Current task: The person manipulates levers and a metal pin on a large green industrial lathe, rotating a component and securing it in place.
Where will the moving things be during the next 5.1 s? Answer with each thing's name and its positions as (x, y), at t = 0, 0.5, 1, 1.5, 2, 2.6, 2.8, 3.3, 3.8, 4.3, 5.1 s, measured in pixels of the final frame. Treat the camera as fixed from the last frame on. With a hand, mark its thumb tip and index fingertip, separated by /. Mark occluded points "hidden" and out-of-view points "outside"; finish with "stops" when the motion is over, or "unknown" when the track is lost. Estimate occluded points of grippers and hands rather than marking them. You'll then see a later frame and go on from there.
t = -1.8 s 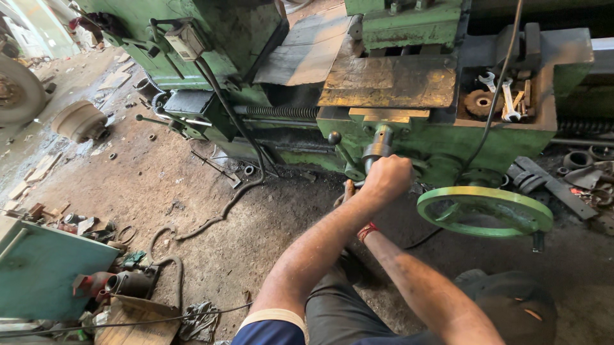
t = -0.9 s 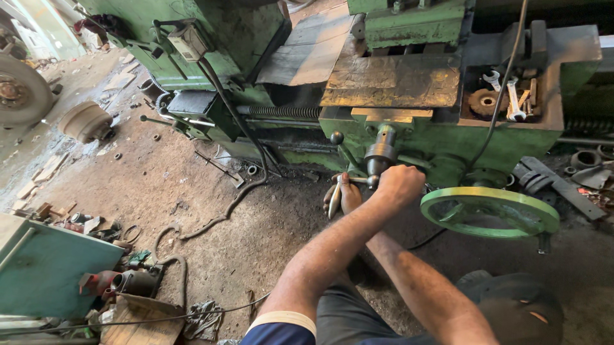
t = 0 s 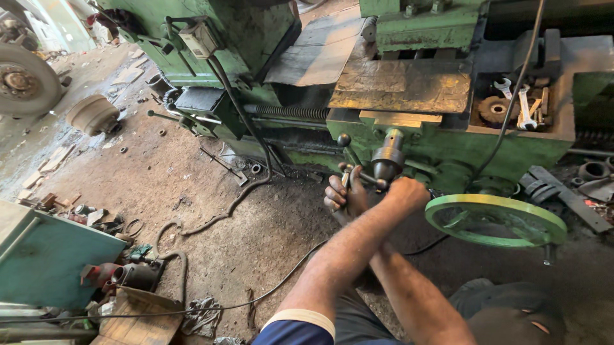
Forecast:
metal ball crank handle: (366, 178) (370, 178) (341, 191) (356, 186) (378, 191) (377, 189) (376, 188) (395, 190) (400, 198) (394, 192) (377, 203)
left hand: (420, 195)/(415, 196) (421, 200)/(417, 199) (420, 196)/(416, 197) (413, 197)/(409, 197) (412, 193)/(407, 192) (369, 205)/(363, 205) (363, 177)/(368, 182) (387, 186)/(366, 190) (397, 190)/(368, 182) (397, 189)/(368, 178) (405, 168)/(393, 175)
right hand: (348, 177)/(333, 181) (391, 253)/(394, 256) (318, 168)/(333, 169) (338, 162)/(349, 172) (369, 163)/(372, 177) (374, 161)/(370, 169) (375, 168)/(388, 174) (398, 193)/(387, 191) (401, 205)/(385, 192) (392, 199)/(395, 191) (367, 192)/(368, 200)

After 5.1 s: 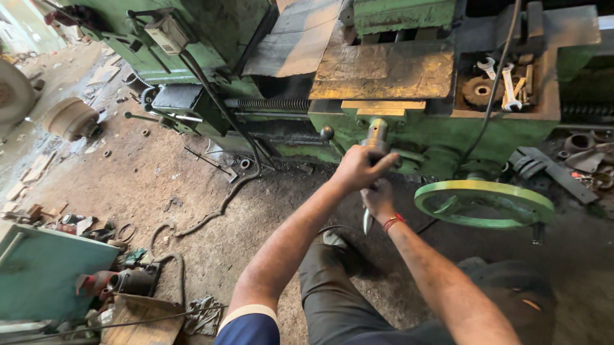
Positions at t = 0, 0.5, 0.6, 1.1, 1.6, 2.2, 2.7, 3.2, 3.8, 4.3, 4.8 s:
metal ball crank handle: (369, 196) (349, 183) (349, 179) (353, 172) (363, 172) (371, 174) (378, 176) (383, 174) (389, 191) (387, 188) (376, 194)
left hand: (396, 160)/(383, 167) (404, 171)/(394, 172) (403, 174)/(397, 174) (412, 188)/(409, 187) (418, 189)/(415, 190) (413, 159)/(400, 159) (361, 165)/(362, 165) (377, 172)/(367, 174) (381, 186)/(353, 165) (380, 180)/(360, 164) (396, 169)/(384, 169)
right hand: (359, 183)/(361, 191) (336, 175)/(335, 188) (334, 173)/(332, 187) (333, 157)/(328, 174) (350, 152)/(343, 171) (345, 155)/(343, 162) (388, 155)/(389, 178) (386, 168)/(382, 173) (390, 196)/(383, 185) (378, 184)/(385, 190) (367, 186)/(369, 194)

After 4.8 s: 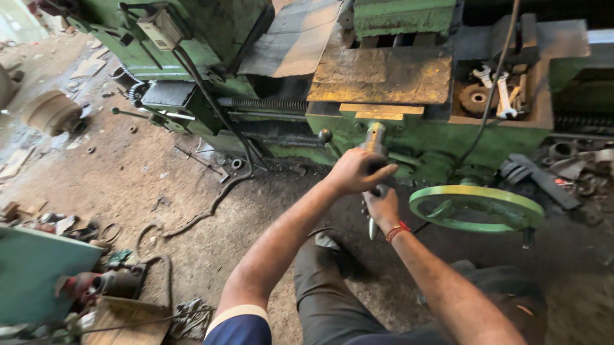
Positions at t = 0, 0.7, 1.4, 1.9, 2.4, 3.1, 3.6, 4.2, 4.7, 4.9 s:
metal ball crank handle: (372, 196) (346, 175) (343, 176) (355, 173) (352, 180) (352, 174) (352, 174) (352, 174) (355, 180) (353, 180)
left hand: (394, 171)/(381, 171) (435, 184)/(423, 183) (431, 176)/(421, 173) (442, 167)/(430, 168) (342, 158)/(342, 153) (403, 161)/(425, 162) (387, 153)/(403, 152) (361, 169)/(368, 180) (334, 166)/(338, 176) (340, 174)/(335, 182)
right hand: (362, 189)/(364, 196) (316, 174)/(309, 185) (425, 248)/(418, 247) (409, 218)/(402, 227) (429, 303)/(432, 306) (450, 190)/(472, 188) (436, 192)/(461, 189) (448, 197)/(468, 191) stops

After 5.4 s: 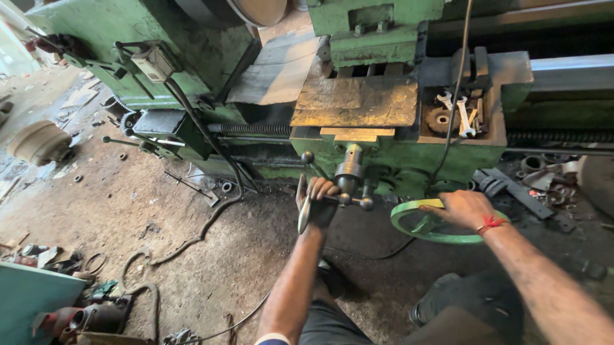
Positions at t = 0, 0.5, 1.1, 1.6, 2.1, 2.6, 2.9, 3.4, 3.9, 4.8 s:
metal ball crank handle: (339, 198) (339, 196) (345, 201) (346, 202) (345, 201) (345, 201) (345, 201) (351, 205) (350, 204) (338, 203)
left hand: (302, 174)/(309, 188) (340, 164)/(342, 176) (389, 180)/(381, 192) (400, 188)/(393, 195) (391, 212)/(386, 213) (383, 214)/(381, 215) (397, 209)/(387, 215) (329, 198)/(373, 199) (332, 198)/(356, 203) (343, 194)/(343, 207)

